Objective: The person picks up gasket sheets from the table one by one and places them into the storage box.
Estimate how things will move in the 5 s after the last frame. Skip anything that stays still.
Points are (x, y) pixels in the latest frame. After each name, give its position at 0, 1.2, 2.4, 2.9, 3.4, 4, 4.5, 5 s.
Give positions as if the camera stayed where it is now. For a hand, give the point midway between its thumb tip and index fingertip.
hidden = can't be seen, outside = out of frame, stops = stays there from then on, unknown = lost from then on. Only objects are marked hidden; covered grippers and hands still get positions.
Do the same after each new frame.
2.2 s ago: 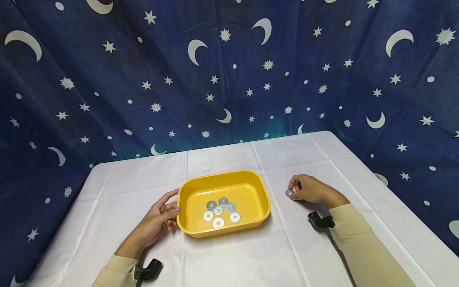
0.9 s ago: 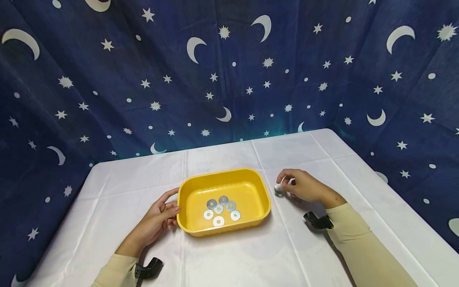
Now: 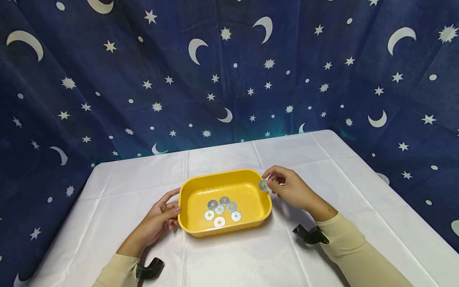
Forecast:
round silver metal gasket: (264, 185) (237, 190) (233, 195) stops
right hand: (268, 182) (239, 188) (235, 193) (234, 193) (238, 180) (264, 182) (284, 188) (298, 197)

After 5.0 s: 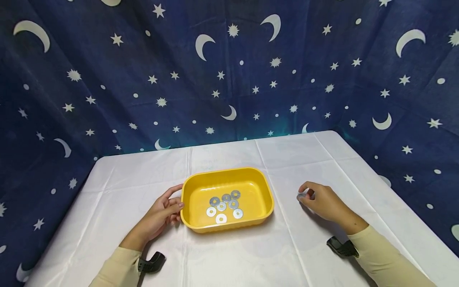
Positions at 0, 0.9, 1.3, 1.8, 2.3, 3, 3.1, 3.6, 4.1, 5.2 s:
round silver metal gasket: (301, 197) (302, 197) (301, 198) (299, 196) (292, 195) (270, 188) (266, 189) (250, 191) (240, 196) (241, 202)
right hand: (301, 197) (303, 201) (303, 199) (301, 197) (294, 195) (272, 189) (268, 189) (251, 191) (240, 196) (241, 201)

